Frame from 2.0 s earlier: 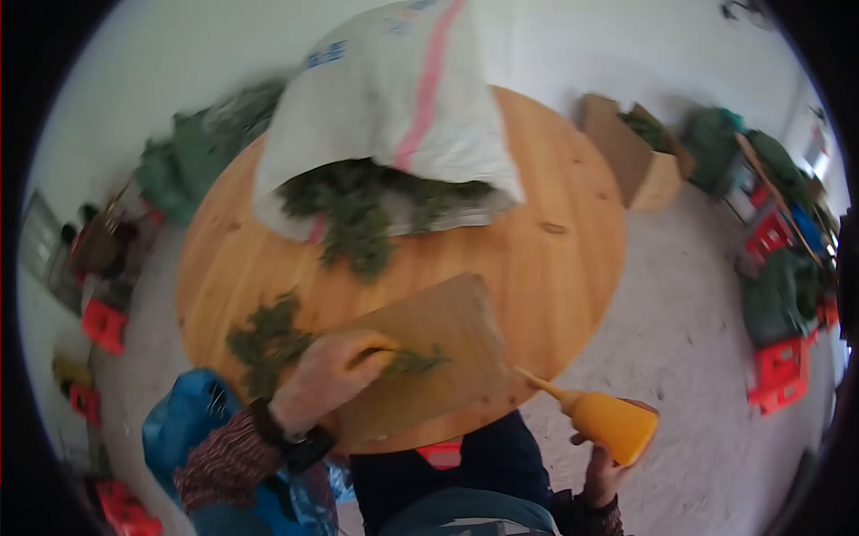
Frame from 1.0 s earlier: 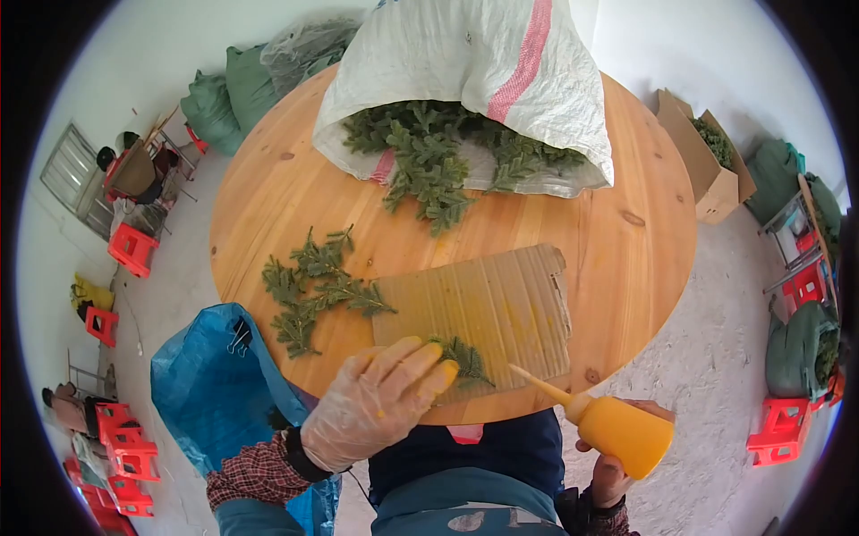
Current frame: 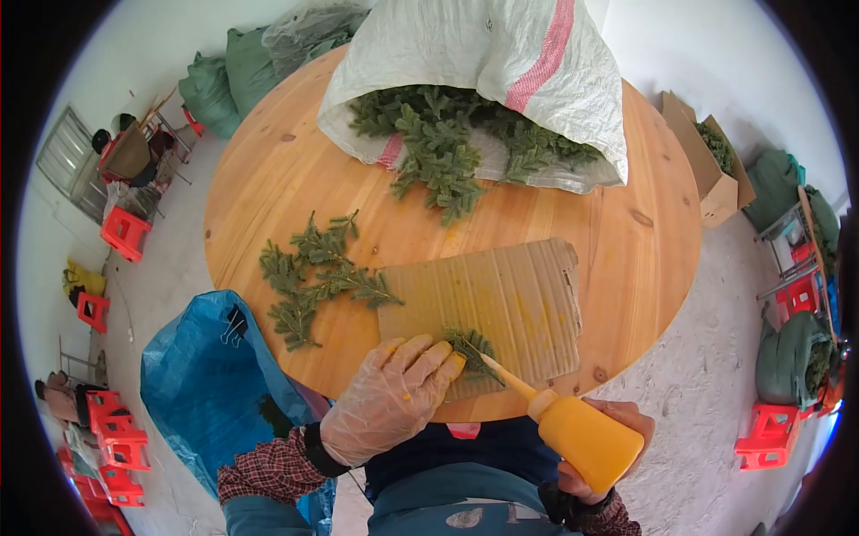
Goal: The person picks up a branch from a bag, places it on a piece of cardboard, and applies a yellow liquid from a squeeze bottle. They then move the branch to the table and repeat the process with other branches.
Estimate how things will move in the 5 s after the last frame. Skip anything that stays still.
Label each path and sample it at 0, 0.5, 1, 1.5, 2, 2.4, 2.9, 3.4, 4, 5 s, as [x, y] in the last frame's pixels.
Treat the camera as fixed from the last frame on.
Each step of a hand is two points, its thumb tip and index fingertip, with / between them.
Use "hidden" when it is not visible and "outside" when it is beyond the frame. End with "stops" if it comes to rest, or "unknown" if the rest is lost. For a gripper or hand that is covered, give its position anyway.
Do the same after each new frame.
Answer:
yellow squeeze bottle: [587, 440] [587, 447] [599, 467] [633, 464] [648, 445] [648, 439] [665, 433] [643, 441] [587, 418] [578, 410]
small green branch: hidden hidden hidden hidden hidden hidden [479, 292] [477, 321] [476, 311] [476, 311]
left hand: [437, 388]/[454, 361] [440, 388]/[459, 359] [442, 387]/[457, 358] [433, 373]/[452, 335] [323, 286]/[334, 252] [439, 232]/[416, 231] [437, 298]/[429, 279] [444, 376]/[462, 334] [448, 365]/[467, 327] [450, 364]/[468, 327]
right hand: [540, 476]/[613, 408] [538, 479]/[615, 417] [560, 512]/[627, 434] [606, 499]/[650, 434] [642, 469]/[660, 416] [644, 458]/[657, 412] [661, 453]/[662, 409] [629, 477]/[648, 410] [546, 460]/[614, 387] [537, 445]/[603, 382]

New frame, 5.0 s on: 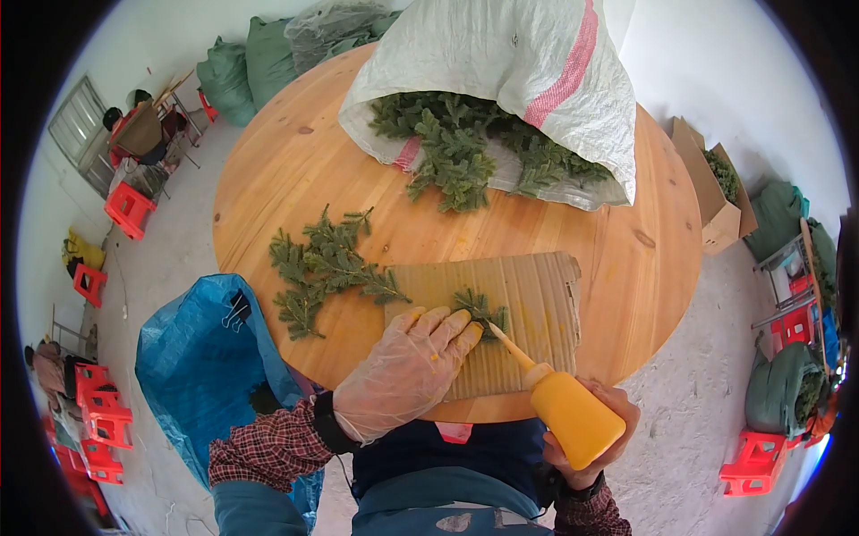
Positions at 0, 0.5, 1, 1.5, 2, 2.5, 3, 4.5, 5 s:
yellow squeeze bottle: [574, 415] [591, 437] [581, 424] [596, 443] [628, 445] [644, 435] [647, 434] [581, 429] [579, 443]
small green branch: [479, 312] [479, 312] [479, 312] [479, 312] [494, 327] hidden hidden hidden hidden
small green branch: hidden hidden hidden hidden hidden hidden [413, 177] [471, 338] [471, 338]
right hand: [533, 447]/[600, 390] [553, 469]/[616, 411] [539, 455]/[607, 399] [560, 474]/[618, 417] [594, 466]/[645, 422] [629, 457]/[655, 413] [636, 451]/[662, 412] [539, 469]/[606, 400] [524, 468]/[607, 417]

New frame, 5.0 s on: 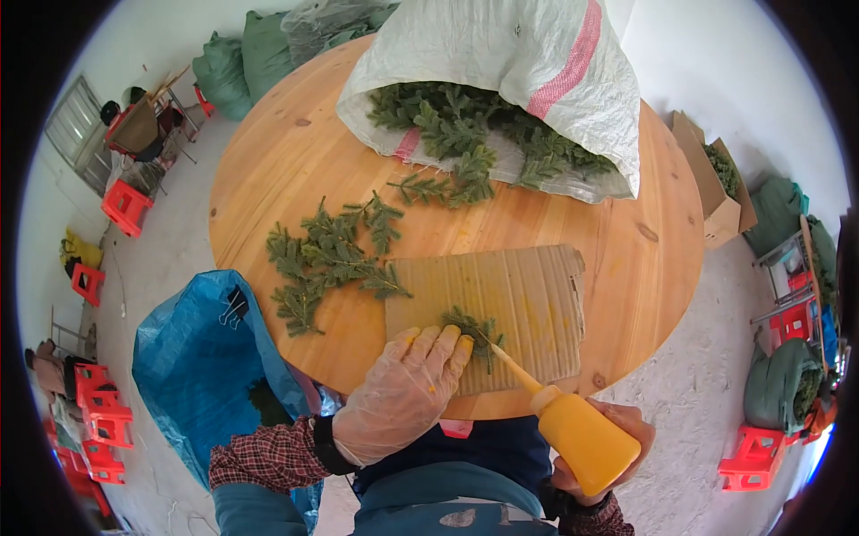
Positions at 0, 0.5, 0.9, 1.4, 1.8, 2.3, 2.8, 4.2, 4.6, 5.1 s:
yellow squeeze bottle: [585, 441] [576, 441] [581, 459] [585, 478] [630, 468] [642, 444] [643, 436] [563, 414] [552, 414] [570, 439]
small green branch: [420, 189] [420, 189] [420, 189] [420, 189] [420, 189] [420, 189] [420, 190] [450, 320] stops
right hand: [530, 467]/[613, 415] [517, 471]/[606, 416] [520, 482]/[609, 435] [523, 500]/[614, 453] [602, 502]/[651, 434] [632, 464]/[658, 414] [633, 453]/[660, 410] [516, 457]/[590, 383] [505, 452]/[578, 383] [523, 478]/[598, 414]

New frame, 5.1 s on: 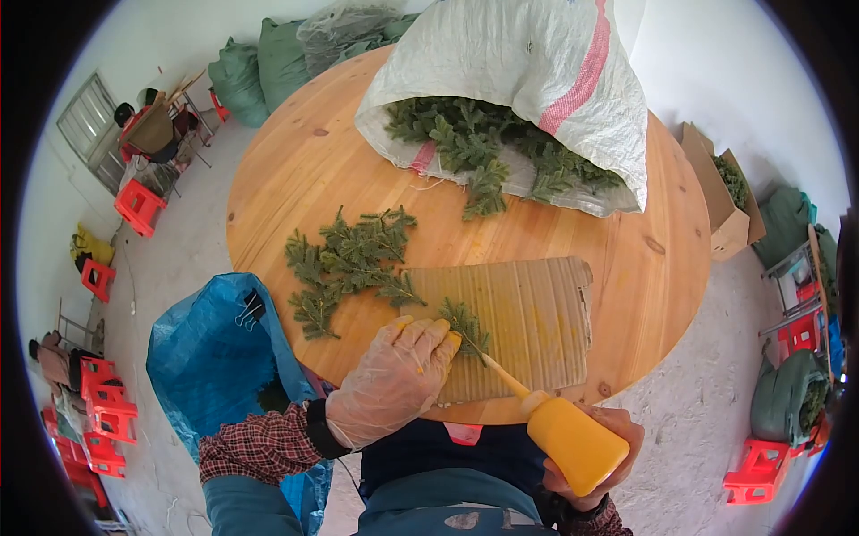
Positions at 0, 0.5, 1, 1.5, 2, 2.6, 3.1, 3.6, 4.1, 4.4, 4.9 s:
yellow squeeze bottle: [574, 442] [610, 447] [635, 403] [636, 400] [640, 401] [636, 393] [643, 405] [643, 394] [644, 397] [657, 402] [656, 401]
small green branch: [464, 327] [466, 329] [445, 301] hidden hidden hidden hidden hidden hidden hidden hidden
large bunch of green branches: [364, 249] [364, 249] [364, 249] [384, 247] [352, 194] [275, 413] hidden hidden hidden hidden hidden
small bunch of green branches: [317, 299] [317, 299] [317, 299] [317, 299] [317, 299] [317, 299] [321, 286] [230, 386] hidden hidden hidden
left hand: [436, 372]/[449, 337] [433, 366]/[450, 331] [426, 327]/[448, 287] [402, 275]/[389, 213] [370, 212]/[374, 188] [254, 408]/[245, 371] [319, 321]/[341, 264] [249, 412]/[242, 378] [319, 304]/[314, 289] [489, 173]/[485, 161] [472, 183]/[463, 184]
right hand: [528, 478]/[602, 418] [577, 476]/[627, 418] [651, 419]/[638, 383] [653, 416]/[642, 382] [660, 416]/[644, 384] [653, 411]/[635, 379] [659, 421]/[645, 389] [659, 411]/[645, 380] [661, 413]/[645, 381] [675, 418]/[657, 387] [674, 413]/[656, 385]

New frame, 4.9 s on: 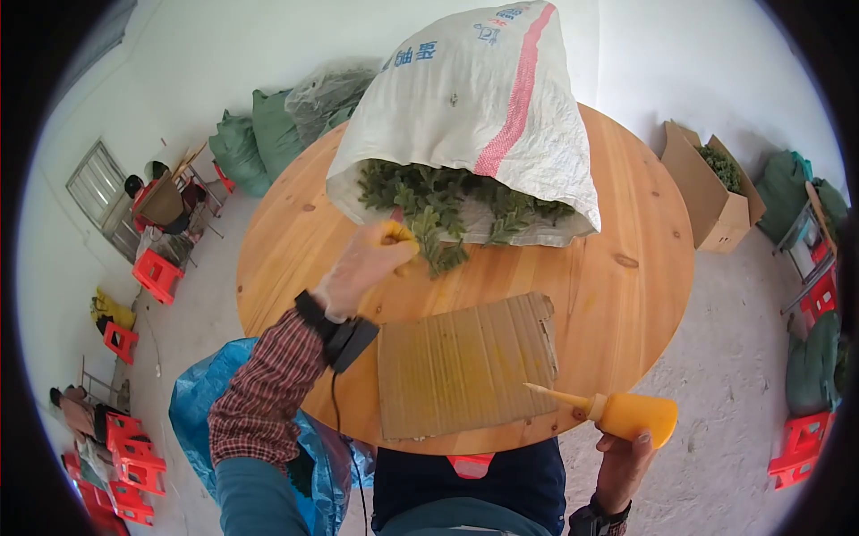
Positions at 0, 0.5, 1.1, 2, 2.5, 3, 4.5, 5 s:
yellow squeeze bottle: [634, 418] [619, 425] [557, 463] [530, 461] [538, 470] [535, 465] [611, 439] [611, 431]
small green branch: [419, 241] [427, 383] [427, 383] [427, 383] [427, 383] [427, 383] [424, 391] [325, 302]
left hand: [416, 243]/[413, 244] [391, 396]/[393, 383] [413, 414]/[430, 394] [415, 415]/[427, 392] [417, 411]/[428, 393] [417, 412]/[429, 391] [424, 403]/[443, 372] [405, 286]/[404, 264]
right hand: [651, 429]/[635, 402] [635, 441]/[622, 406] [525, 490]/[577, 440] [493, 490]/[559, 435] [491, 496]/[566, 447] [491, 491]/[561, 442] [615, 462]/[625, 413] [616, 448]/[618, 410]

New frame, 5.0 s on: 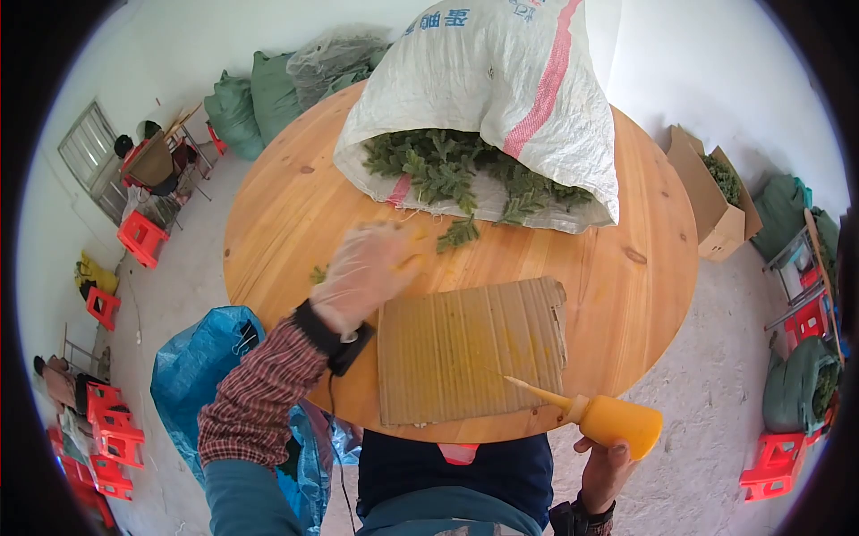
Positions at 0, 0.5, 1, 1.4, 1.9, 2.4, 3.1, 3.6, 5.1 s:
yellow squeeze bottle: [617, 425] [645, 430] [610, 421] [617, 409] [593, 407] [581, 401] [579, 400] [598, 414] [647, 431]
small green branch: [458, 234] [466, 340] [467, 350] [472, 352] [465, 349] [465, 349] [465, 349] [465, 349] [415, 320]
left hand: [416, 259]/[416, 235] [428, 333]/[442, 322] [428, 391]/[445, 359] stops
right hand: [625, 442]/[623, 403] [654, 452]/[644, 411] [616, 444]/[618, 395] [618, 430]/[627, 391] [589, 429]/[606, 387] [564, 419]/[605, 382] [560, 419]/[602, 381] [579, 433]/[616, 393] [656, 450]/[657, 406]

